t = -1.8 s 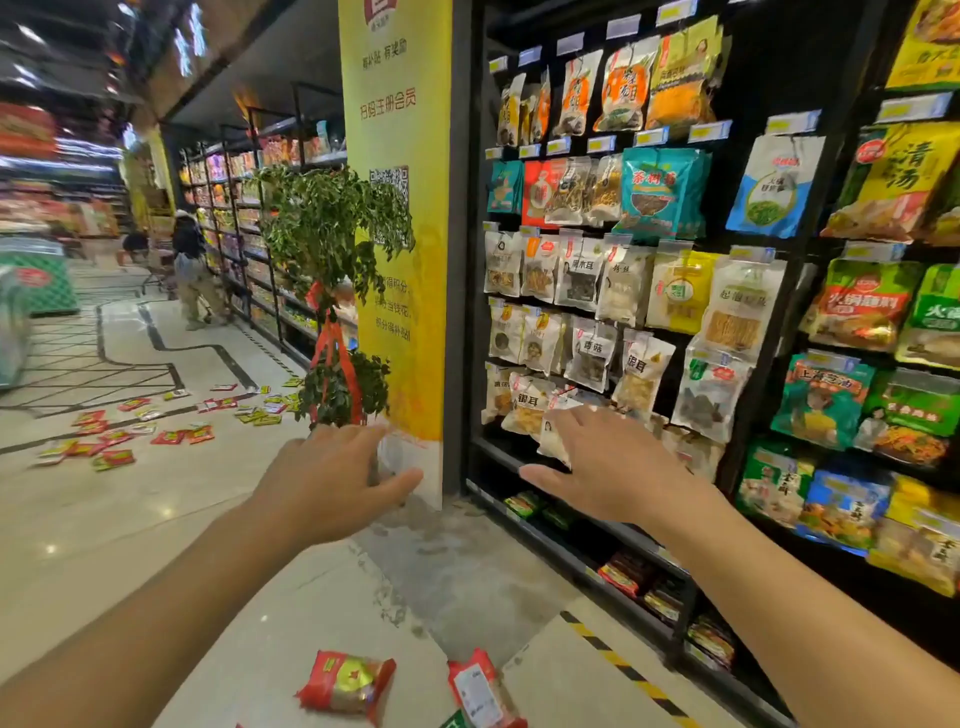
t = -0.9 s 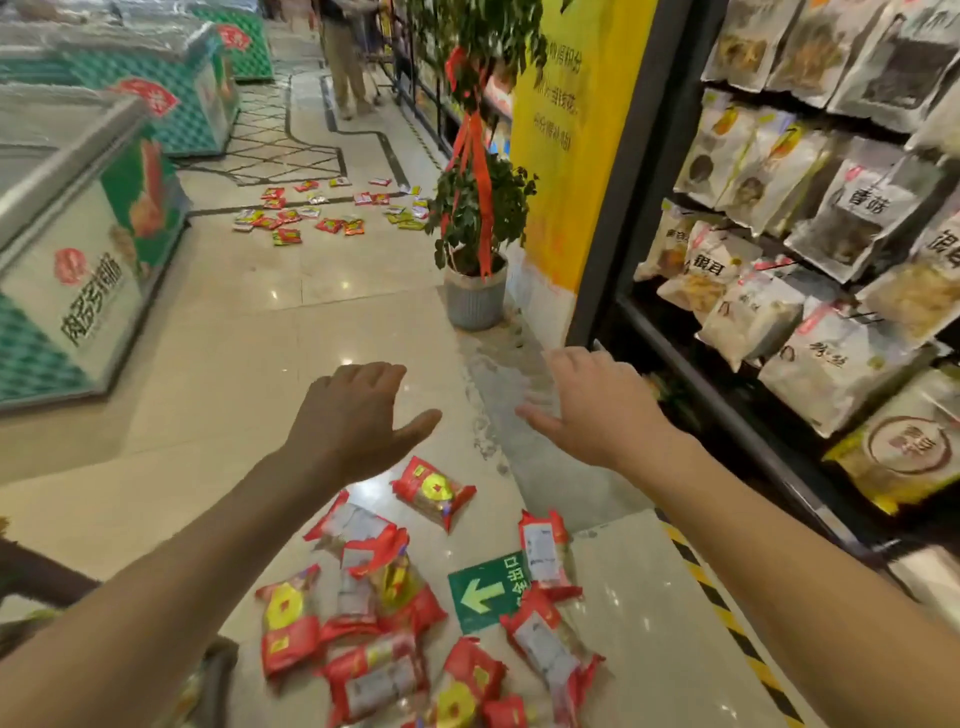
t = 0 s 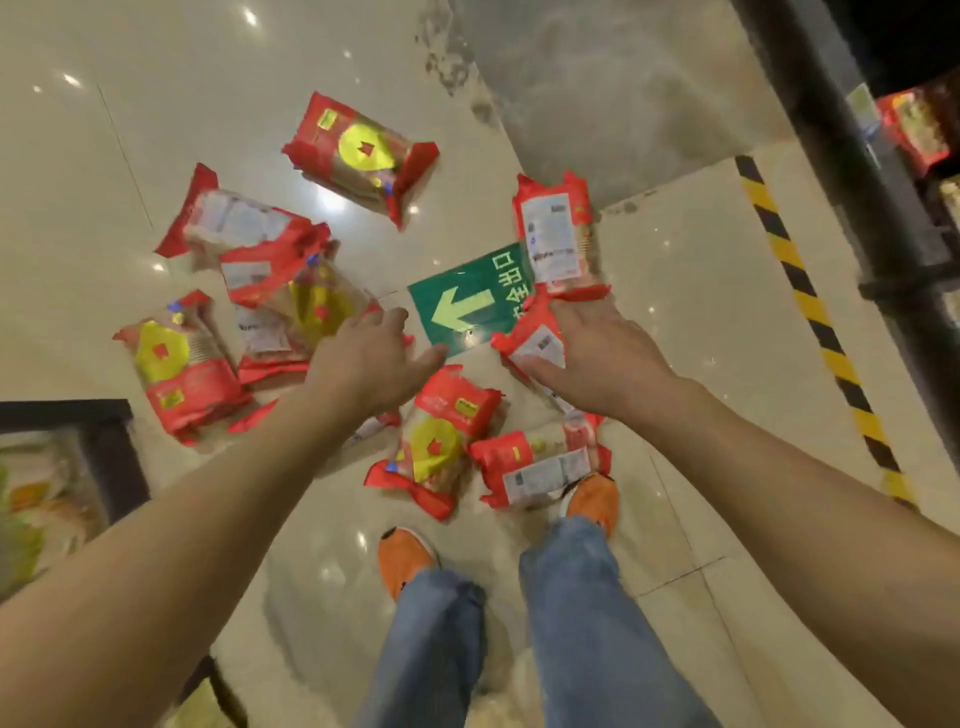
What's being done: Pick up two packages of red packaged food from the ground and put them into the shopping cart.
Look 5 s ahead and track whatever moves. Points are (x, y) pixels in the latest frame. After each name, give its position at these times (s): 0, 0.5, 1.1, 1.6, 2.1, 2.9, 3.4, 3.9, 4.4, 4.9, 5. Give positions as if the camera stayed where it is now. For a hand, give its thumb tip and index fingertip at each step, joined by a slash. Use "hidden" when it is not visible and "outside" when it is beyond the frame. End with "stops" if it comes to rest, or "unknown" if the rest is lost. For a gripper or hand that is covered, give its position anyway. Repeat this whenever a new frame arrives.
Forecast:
red pack of paper cups: (435, 443) (435, 443) (444, 439) (430, 423) (346, 108) hidden hidden hidden hidden hidden hidden
red pack of paper cups: (540, 462) (540, 462) (526, 462) (545, 431) (824, 176) hidden hidden hidden hidden hidden hidden
left hand: (451, 338)/(404, 320) (452, 396)/(414, 383) (451, 424)/(418, 406) (445, 399)/(399, 376) (377, 24)/(279, 49) unknown
right hand: (518, 355)/(550, 310) (501, 445)/(513, 397) (527, 477)/(518, 426) (534, 443)/(545, 391) (771, 164)/(820, 172) unknown

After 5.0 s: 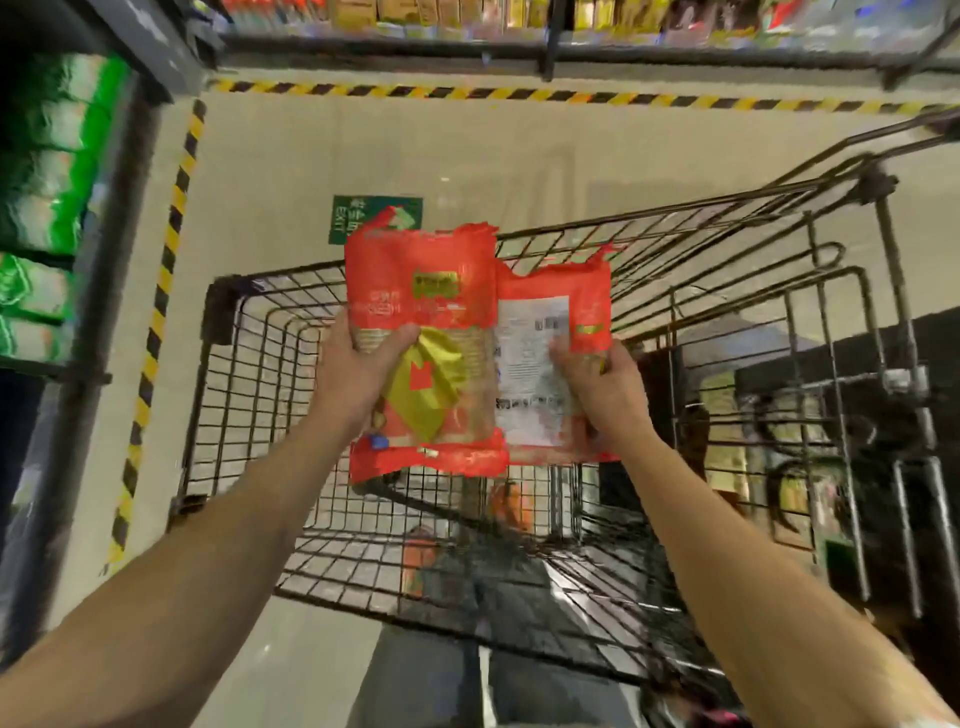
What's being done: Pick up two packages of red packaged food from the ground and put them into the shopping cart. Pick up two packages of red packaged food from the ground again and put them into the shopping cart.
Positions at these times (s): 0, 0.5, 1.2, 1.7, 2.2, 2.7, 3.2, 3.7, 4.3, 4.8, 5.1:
red pack of paper cups: (425, 354) (431, 401) (445, 406) (431, 418) (431, 418) hidden hidden hidden hidden hidden hidden
red pack of paper cups: (550, 362) (539, 384) (528, 395) (517, 422) (517, 422) hidden hidden hidden hidden hidden hidden
left hand: (419, 325)/(381, 316) (436, 377)/(408, 368) (445, 375)/(401, 374) (399, 348)/(344, 318) unknown
right hand: (549, 347)/(573, 348) (539, 372)/(563, 372) (529, 378)/(562, 378) (493, 367)/(546, 327) unknown

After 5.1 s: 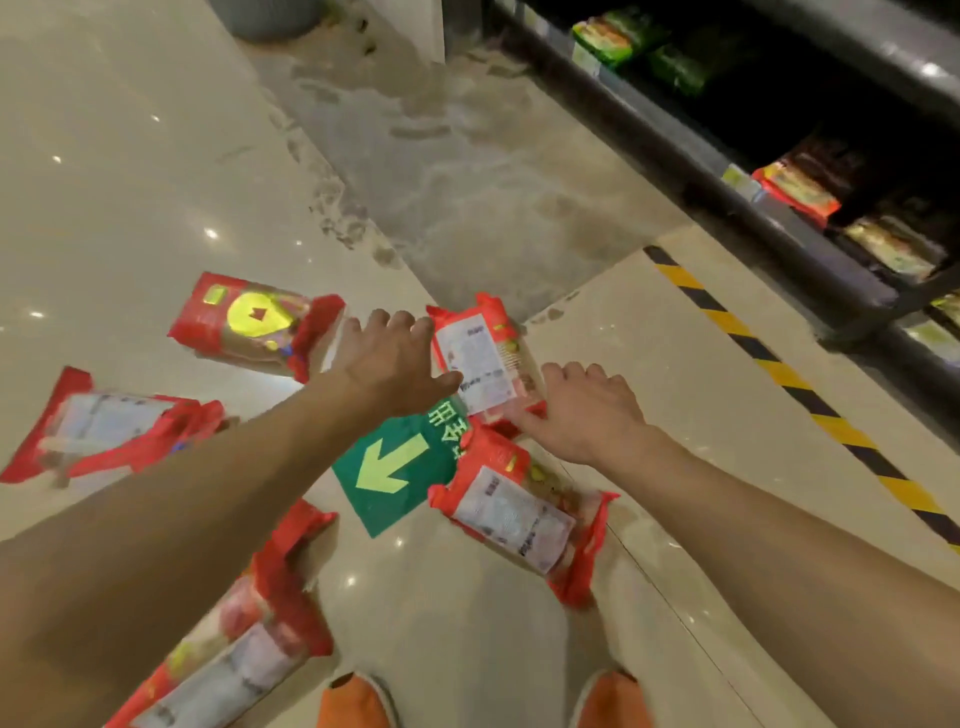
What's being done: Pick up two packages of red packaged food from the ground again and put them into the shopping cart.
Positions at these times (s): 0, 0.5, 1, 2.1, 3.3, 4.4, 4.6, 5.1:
red pack of paper cups: (483, 363) (483, 363) (486, 369) (469, 383) hidden hidden hidden hidden
red pack of paper cups: (521, 513) (520, 514) (523, 513) (581, 467) hidden hidden hidden hidden
left hand: (464, 375)/(419, 328) (472, 400)/(441, 363) (480, 373)/(445, 357) (480, 386)/(445, 351) unknown
right hand: (505, 408)/(550, 374) (491, 467)/(512, 427) (494, 488)/(507, 451) (579, 421)/(606, 410) unknown

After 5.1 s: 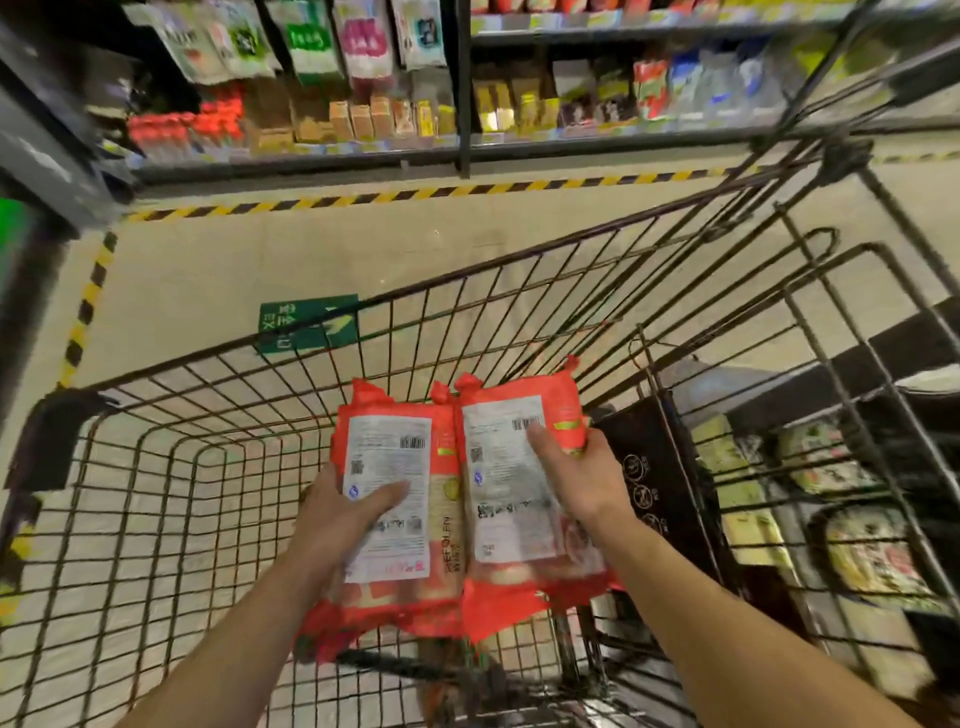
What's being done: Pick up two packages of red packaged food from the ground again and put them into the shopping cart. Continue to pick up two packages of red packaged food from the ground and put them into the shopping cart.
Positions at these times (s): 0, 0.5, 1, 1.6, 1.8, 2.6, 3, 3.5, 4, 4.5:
red pack of paper cups: (396, 507) (393, 510) (374, 552) (374, 552) hidden hidden hidden hidden hidden hidden
red pack of paper cups: (528, 492) (520, 491) (561, 677) (561, 677) hidden hidden hidden hidden hidden hidden
left hand: (409, 493)/(382, 473) (403, 493)/(366, 478) (288, 501)/(168, 442) unknown
right hand: (531, 427)/(558, 438) (517, 420)/(563, 431) (494, 432)/(554, 371) unknown

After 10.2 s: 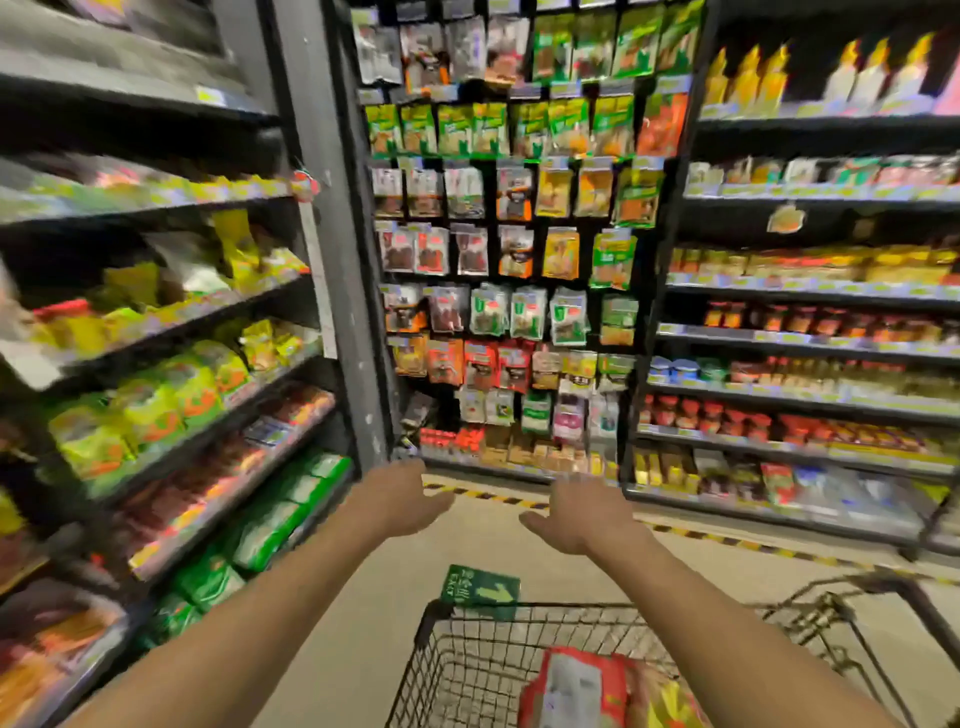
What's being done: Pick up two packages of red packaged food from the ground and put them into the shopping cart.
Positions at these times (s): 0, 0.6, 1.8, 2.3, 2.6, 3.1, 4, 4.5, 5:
left hand: (454, 487)/(419, 464) outside unknown
right hand: (520, 512)/(558, 489) outside unknown

